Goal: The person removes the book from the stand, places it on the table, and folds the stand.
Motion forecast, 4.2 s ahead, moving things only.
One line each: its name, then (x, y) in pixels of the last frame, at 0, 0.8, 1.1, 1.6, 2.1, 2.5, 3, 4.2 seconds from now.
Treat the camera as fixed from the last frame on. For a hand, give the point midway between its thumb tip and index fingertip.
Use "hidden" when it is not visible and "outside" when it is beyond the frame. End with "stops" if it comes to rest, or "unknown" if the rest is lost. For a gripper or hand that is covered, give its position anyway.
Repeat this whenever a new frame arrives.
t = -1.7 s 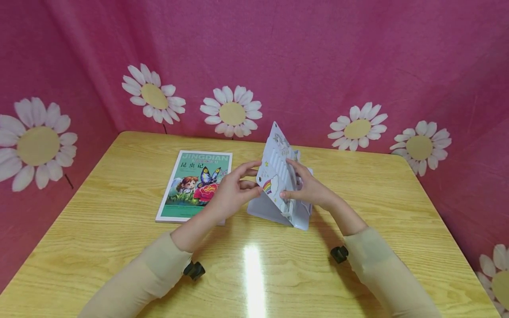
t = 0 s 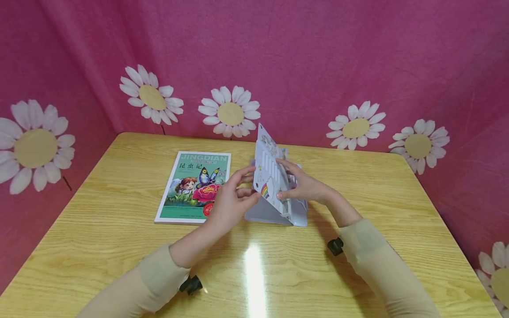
lavender folding book stand with unicorn print: (274, 181) (273, 180) (273, 179) (281, 180) (287, 182) (289, 181) stops
left hand: (261, 180) (260, 179) (258, 177) (272, 172) (283, 173) (285, 172) (269, 161) (261, 181)
right hand: (279, 176) (278, 181) (278, 186) (284, 187) (292, 184) (297, 182) (304, 182) (312, 183)

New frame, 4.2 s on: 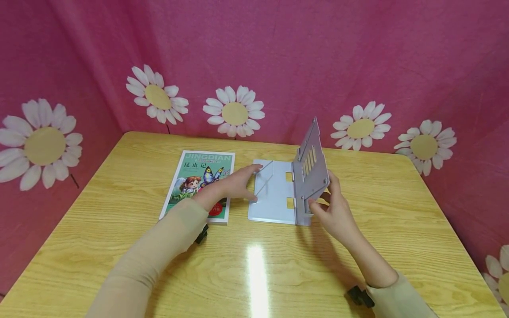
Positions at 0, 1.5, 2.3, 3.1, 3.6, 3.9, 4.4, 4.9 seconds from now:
lavender folding book stand with unicorn print: (297, 180) (296, 180) (296, 180) (296, 181) (295, 181) (292, 180) (283, 180) (279, 178)
left hand: (264, 181) (266, 184) (267, 185) (265, 183) (256, 169) (253, 163) (255, 153) (263, 154)
right hand: (316, 183) (316, 183) (315, 183) (314, 184) (308, 183) (300, 182) (289, 184) (278, 188)

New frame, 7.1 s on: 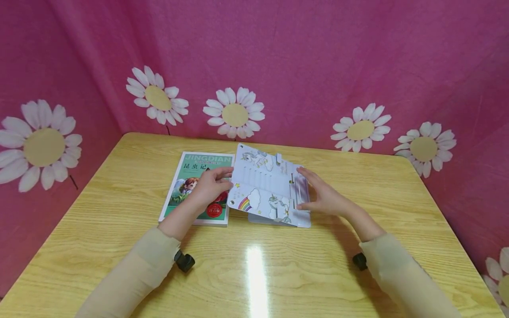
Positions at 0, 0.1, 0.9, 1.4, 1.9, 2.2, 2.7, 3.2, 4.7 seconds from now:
lavender folding book stand with unicorn print: (269, 185) (268, 185) (267, 188) (273, 189) (277, 191) stops
left hand: (239, 175) (238, 176) (236, 181) (241, 184) (244, 187) (245, 188) (244, 189) (248, 186) (292, 215)

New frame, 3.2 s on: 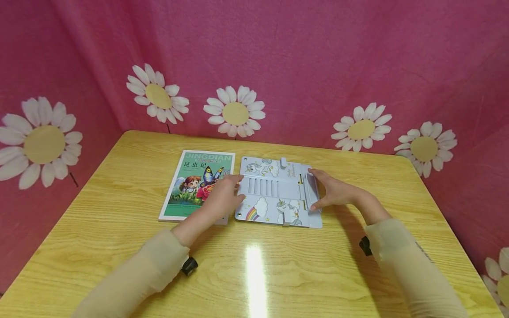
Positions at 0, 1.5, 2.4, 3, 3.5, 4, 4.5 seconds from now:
left hand: (248, 185) (292, 214) (293, 206) (292, 165) (286, 159) (287, 160) (288, 155)

